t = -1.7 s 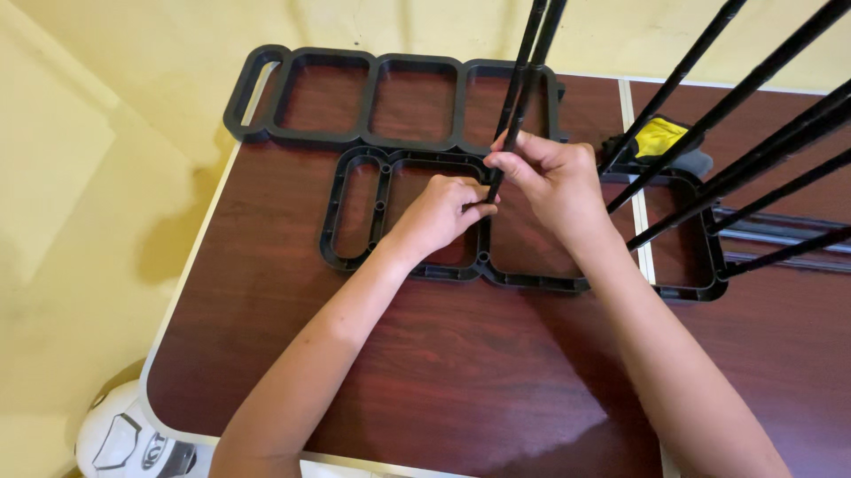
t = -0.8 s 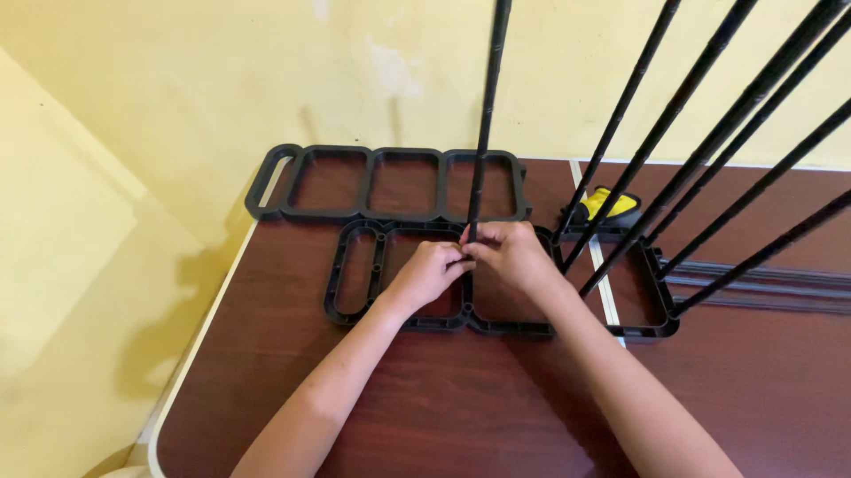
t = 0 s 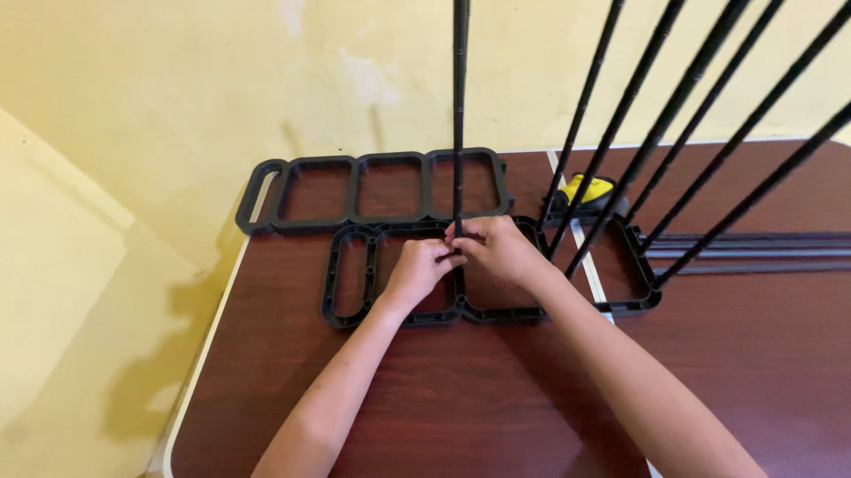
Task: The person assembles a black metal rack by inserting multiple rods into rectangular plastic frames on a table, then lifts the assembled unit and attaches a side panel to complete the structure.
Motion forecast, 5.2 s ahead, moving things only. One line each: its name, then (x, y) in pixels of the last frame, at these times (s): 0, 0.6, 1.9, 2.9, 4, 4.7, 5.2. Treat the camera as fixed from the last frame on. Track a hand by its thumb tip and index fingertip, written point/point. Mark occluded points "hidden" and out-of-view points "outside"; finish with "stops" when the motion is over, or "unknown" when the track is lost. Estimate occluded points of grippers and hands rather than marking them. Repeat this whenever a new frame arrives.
black metal rod: (459, 117) (446, 150) stops
black metal rod: hidden (835, 278) (833, 303) (812, 166) (460, 156) (442, 163) (463, 167)
left hand: (464, 259)/(458, 250) (476, 274)/(462, 261) (739, 294)/(745, 296) (606, 334)/(615, 304) (453, 286)/(450, 270) (448, 295)/(453, 277) (450, 298)/(451, 282)
right hand: (456, 243)/(451, 236) (502, 283)/(501, 252) (805, 314)/(805, 305) (696, 253)/(680, 223) (451, 207)/(441, 178) (441, 220)/(426, 205) (449, 229)/(439, 218)

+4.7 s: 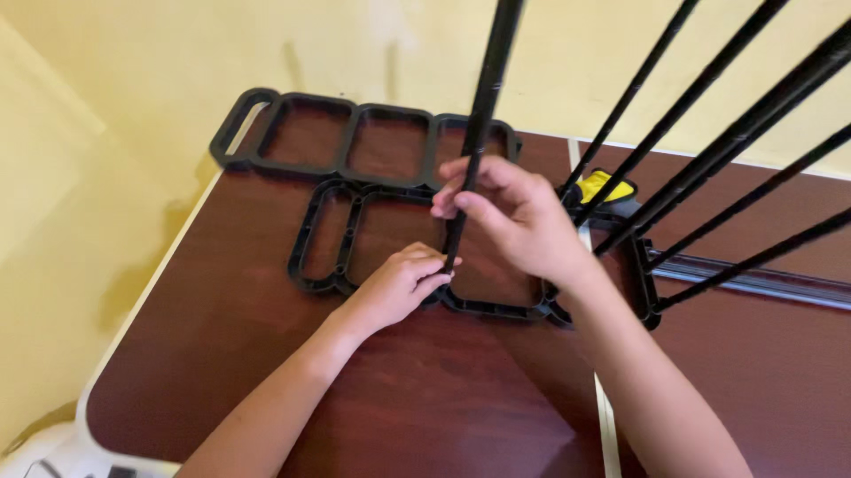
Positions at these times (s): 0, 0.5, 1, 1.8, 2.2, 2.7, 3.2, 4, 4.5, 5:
black metal rod: (479, 133) (488, 139) (478, 156) (473, 159) (461, 154) (468, 153) (507, 138) (475, 152) (496, 170) (550, 153)
left hand: (450, 278)/(458, 260) (452, 282)/(456, 266) (451, 285)/(453, 270) (455, 286)/(459, 268) (457, 286)/(458, 271) (455, 286)/(455, 274) (461, 281)/(456, 269) (460, 286)/(454, 275) (458, 287)/(453, 279) (467, 281)/(440, 274)
right hand: (463, 199)/(449, 179) (469, 211)/(461, 196) (468, 212)/(457, 201) (469, 235)/(462, 226) (468, 239)/(460, 229) (468, 236)/(466, 232) (460, 264)/(452, 255) (457, 271)/(450, 260) (459, 267)/(458, 257) (545, 311)/(545, 290)

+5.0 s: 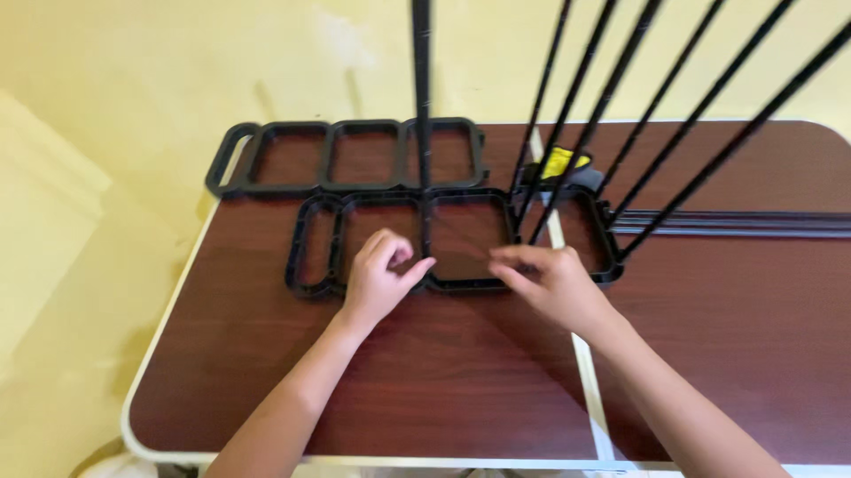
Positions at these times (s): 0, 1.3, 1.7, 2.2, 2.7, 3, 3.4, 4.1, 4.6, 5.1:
black metal rod: (738, 232) (785, 241) outside outside (629, 140) (394, 141) (319, 124) (308, 94) (304, 94) (299, 84)
left hand: (429, 260)/(404, 258) (684, 249)/(687, 250) (752, 291)/(778, 272) (586, 329)/(616, 295) (356, 299)/(339, 256) (321, 298)/(312, 262) (334, 298)/(325, 273) (337, 221)/(340, 207) (348, 224)/(345, 208) (352, 230)/(343, 210)
right hand: (498, 272)/(498, 255) (743, 284)/(741, 278) (824, 270)/(790, 260) (717, 260)/(690, 257) (531, 214)/(513, 215) (380, 226)/(380, 225) (327, 185)/(324, 178) (309, 154)/(310, 142) (306, 157)/(307, 146) (313, 172)/(309, 162)

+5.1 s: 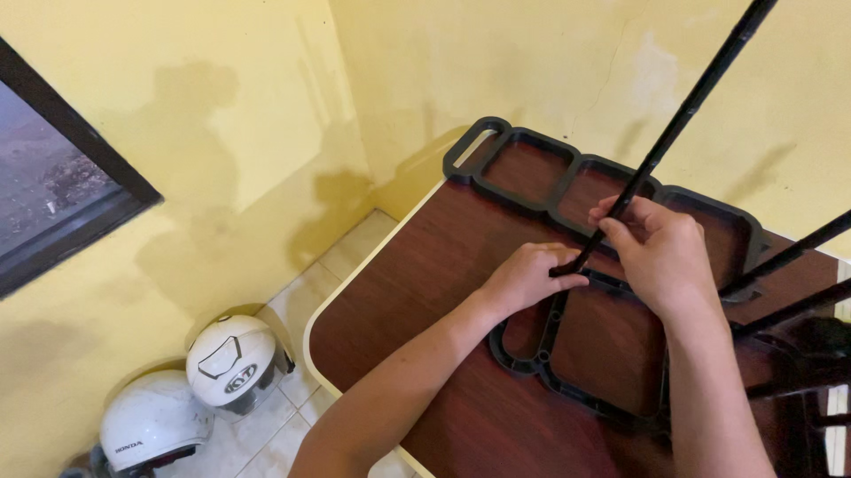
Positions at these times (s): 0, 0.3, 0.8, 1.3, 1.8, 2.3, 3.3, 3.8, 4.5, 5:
black metal rod: (668, 139) (664, 140) (651, 153) (644, 161) (649, 166) (642, 175) (643, 167) (647, 168) (639, 145) (608, 104)
left hand: (584, 279)/(583, 256) (582, 275)/(585, 263) (581, 276)/(580, 264) (578, 273)/(579, 261) (575, 278)/(577, 266) (578, 276)/(580, 264) (562, 244)/(575, 233) (598, 258)/(610, 213) (591, 252)/(589, 230) outside
right hand: (610, 218)/(607, 205) (601, 224)/(604, 216) (601, 220)/(605, 208) (596, 221)/(599, 212) (597, 224)/(599, 217) (597, 225)/(598, 219) (586, 277)/(574, 262) (574, 270)/(579, 251) (570, 281)/(575, 272) (826, 474)/(812, 469)

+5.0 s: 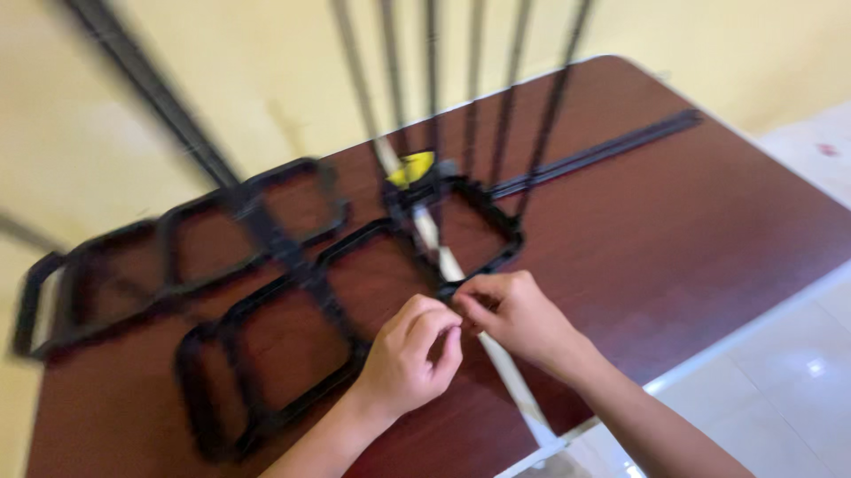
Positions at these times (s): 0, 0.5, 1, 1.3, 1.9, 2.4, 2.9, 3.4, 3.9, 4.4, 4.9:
black metal rod: hidden (606, 158) (612, 171) (645, 208) (749, 185) (655, 140) (341, 188) (38, 284) (60, 277) (83, 295) (99, 304)
left hand: (458, 329)/(454, 318) (598, 221)/(586, 178) (562, 199)/(563, 179) (591, 219)/(583, 212) (652, 233)/(659, 213) (491, 312)/(490, 284) (305, 414)/(290, 394) (181, 381)/(174, 364) (194, 371)/(185, 360) (169, 371)/(163, 354) (188, 363)/(186, 344)
right hand: (459, 301)/(457, 302) (646, 218)/(646, 209) (666, 220)/(663, 211) (650, 222)/(645, 223) (709, 192)/(690, 191) (594, 189)/(579, 186) (314, 312)/(302, 297) (46, 357)/(38, 332) (79, 328)/(57, 308) (107, 332)/(92, 323) (94, 335)/(86, 315)

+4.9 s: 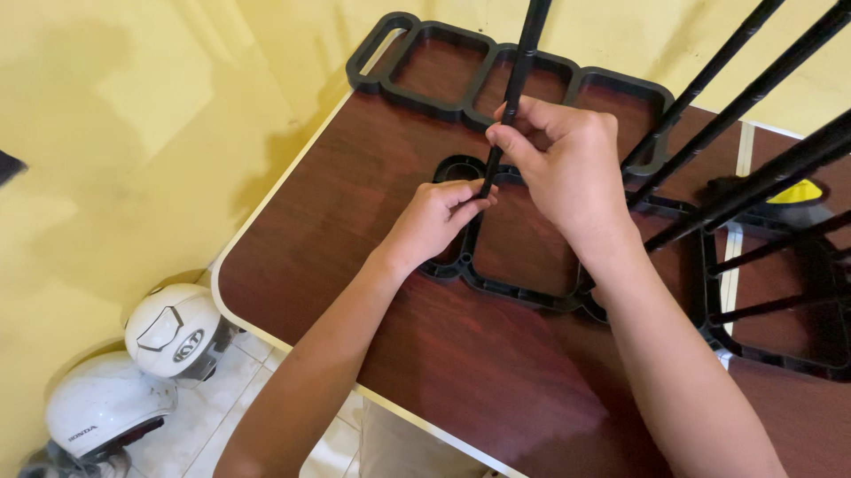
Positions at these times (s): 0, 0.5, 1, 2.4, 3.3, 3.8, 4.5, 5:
black metal rod: (512, 104) (509, 110) (510, 124) (529, 82) (523, 75) (520, 73) (555, 91) (555, 91)
left hand: (486, 202)/(495, 185) (494, 206)/(494, 190) (498, 211)/(495, 193) (496, 210)/(493, 194) (495, 215)/(491, 198) (495, 205)/(489, 187) (554, 233)/(528, 244) outside
right hand: (497, 128)/(502, 106) (494, 132)/(497, 119) (500, 138)/(501, 131) (497, 169)/(495, 151) (492, 178)/(492, 169) (500, 201)/(504, 165) (728, 365)/(719, 337) outside

